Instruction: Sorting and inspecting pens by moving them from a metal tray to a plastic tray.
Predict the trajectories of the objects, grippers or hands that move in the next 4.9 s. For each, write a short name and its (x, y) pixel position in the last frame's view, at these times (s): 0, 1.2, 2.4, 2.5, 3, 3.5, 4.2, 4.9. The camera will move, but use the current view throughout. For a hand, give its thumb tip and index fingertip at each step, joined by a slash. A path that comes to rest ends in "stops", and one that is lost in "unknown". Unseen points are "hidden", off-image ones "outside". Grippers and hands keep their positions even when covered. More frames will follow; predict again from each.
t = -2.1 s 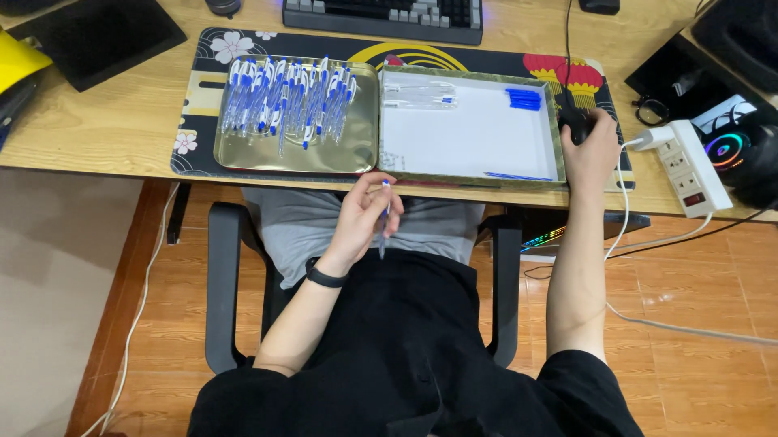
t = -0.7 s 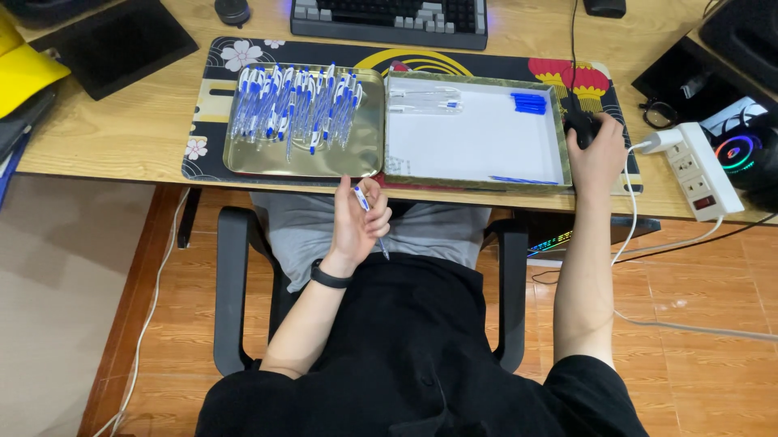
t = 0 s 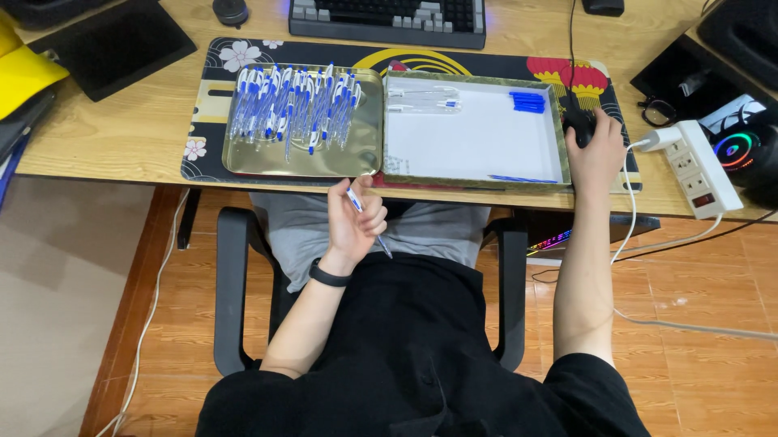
blue and white click pen: (367, 218) (374, 214) (390, 210) (394, 211) (385, 215) (353, 194) (334, 83) hidden
left hand: (344, 179)/(370, 182) (357, 180)/(368, 183) (365, 179)/(372, 166) (365, 181)/(375, 171) (365, 188)/(376, 171) (349, 169)/(359, 158) (354, 111)/(351, 88) (374, 98)/(359, 69)

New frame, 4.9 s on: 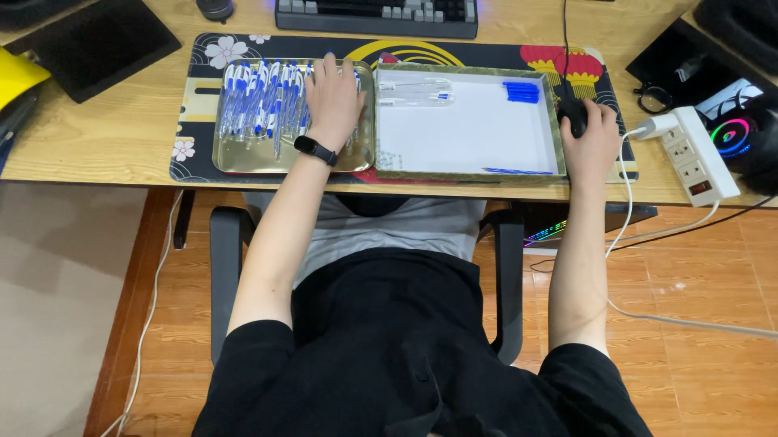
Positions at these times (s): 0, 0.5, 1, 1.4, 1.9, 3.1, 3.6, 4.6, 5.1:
clear pen barrel with white clip: hidden hidden hidden hidden hidden hidden (422, 95) (405, 198) (405, 207)
left hand: (363, 92)/(347, 62) (364, 88)/(353, 57) (366, 79)/(350, 53) (369, 82)/(346, 54) (372, 80)/(364, 57) (407, 109)/(404, 103) (418, 93)/(415, 68) (389, 192)/(383, 163) (392, 197)/(391, 168)

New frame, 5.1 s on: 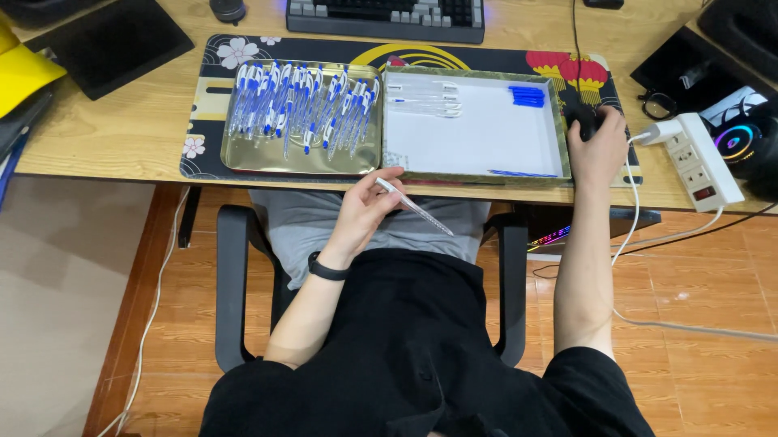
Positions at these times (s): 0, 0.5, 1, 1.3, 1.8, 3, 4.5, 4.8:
clear pen barrel with white clip: (413, 206) (420, 211) (412, 214) (409, 217) (387, 185) (412, 198) stops
left hand: (401, 196)/(400, 168) (408, 201)/(408, 173) (406, 200)/(406, 171) (406, 200)/(407, 176) (389, 182)/(407, 175) (407, 200)/(413, 188) stops
right hand: (578, 125)/(601, 109) (568, 132)/(592, 108) (572, 132)/(594, 112) (576, 129)/(594, 110) (570, 129)/(583, 112) stops

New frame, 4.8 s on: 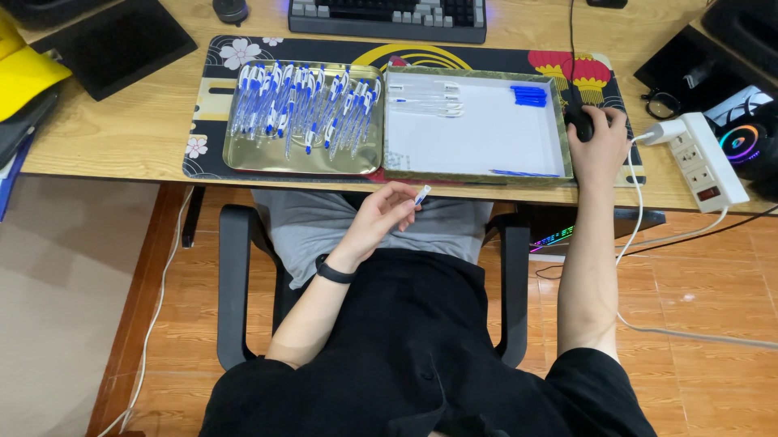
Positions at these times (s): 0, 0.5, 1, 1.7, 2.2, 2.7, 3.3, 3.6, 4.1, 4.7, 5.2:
clear pen barrel with white clip: (418, 199) (420, 200) (419, 200) (414, 211) (407, 210) (412, 202) (420, 204) (420, 203) (420, 204) (410, 201) (407, 201)
right hand: (573, 128)/(586, 111) (577, 127)/(590, 110) (571, 129)/(584, 110) (577, 128)/(593, 110) (571, 128)/(583, 110) (572, 127)/(587, 108) (455, 150)/(452, 142) (424, 176)/(422, 169) (404, 170)/(397, 160) (421, 151)/(416, 142) (429, 197)/(422, 192)

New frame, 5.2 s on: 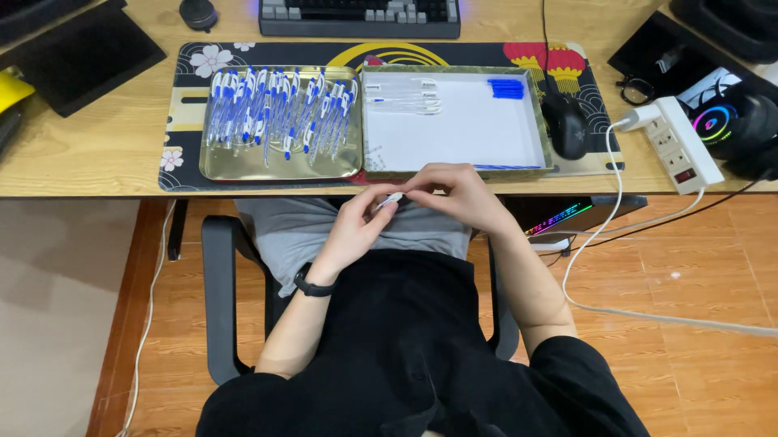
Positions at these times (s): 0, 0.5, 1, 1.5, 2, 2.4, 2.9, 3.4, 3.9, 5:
clear pen barrel with white clip: (388, 202) (384, 200) (374, 192) (385, 191) (389, 204) (388, 201) (399, 200) (372, 186) (382, 209) (384, 206)
thin blue ink refill: hidden hidden hidden (509, 169) (428, 193) (422, 190) (419, 191) hidden hidden hidden
black wired mouse: (565, 125) (565, 125) (565, 125) (565, 125) (565, 125) (565, 125) (565, 125) (563, 114) stops
left hand: (396, 205)/(403, 186) (394, 204)/(397, 188) (381, 196)/(384, 177) (389, 197)/(395, 180) (406, 206)/(412, 192) (405, 200)/(410, 191) (414, 203)/(419, 184) (383, 186)/(367, 147) (399, 213)/(399, 205) (393, 208)/(403, 190)
right hand: (408, 196)/(401, 192) (407, 196)/(396, 165) (451, 155)/(460, 153) (511, 174)/(510, 171) (448, 188)/(439, 183) (441, 183)/(430, 182) (428, 193)/(417, 180) (558, 106)/(575, 90) (550, 119)/(567, 92) (551, 120)/(570, 98)

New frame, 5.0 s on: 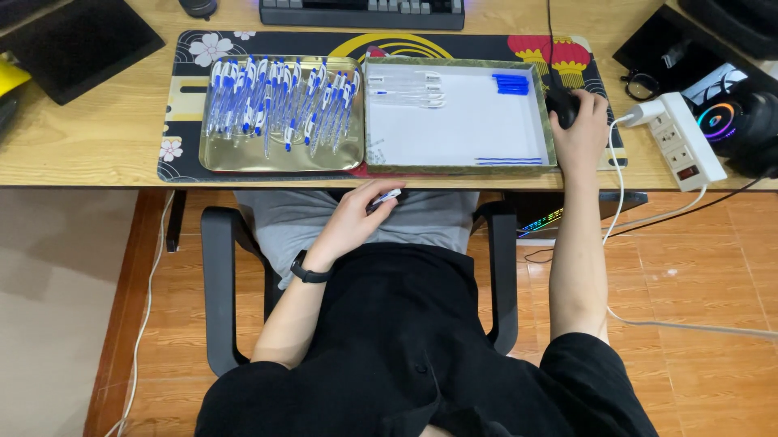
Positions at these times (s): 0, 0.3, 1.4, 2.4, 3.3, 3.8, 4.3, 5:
blue plastic pen plunger: hidden hidden hidden (494, 74) (407, 194) (417, 181) (413, 199) (409, 199)
black wired mouse: (563, 107) (562, 107) (567, 122) stops
right hand: (554, 113)/(575, 91) (555, 99)/(575, 80) (502, 104)/(506, 97) (501, 77)/(491, 70) (414, 195)/(415, 185) (415, 188)/(408, 181) (415, 199)/(404, 194) (420, 199)/(417, 191)

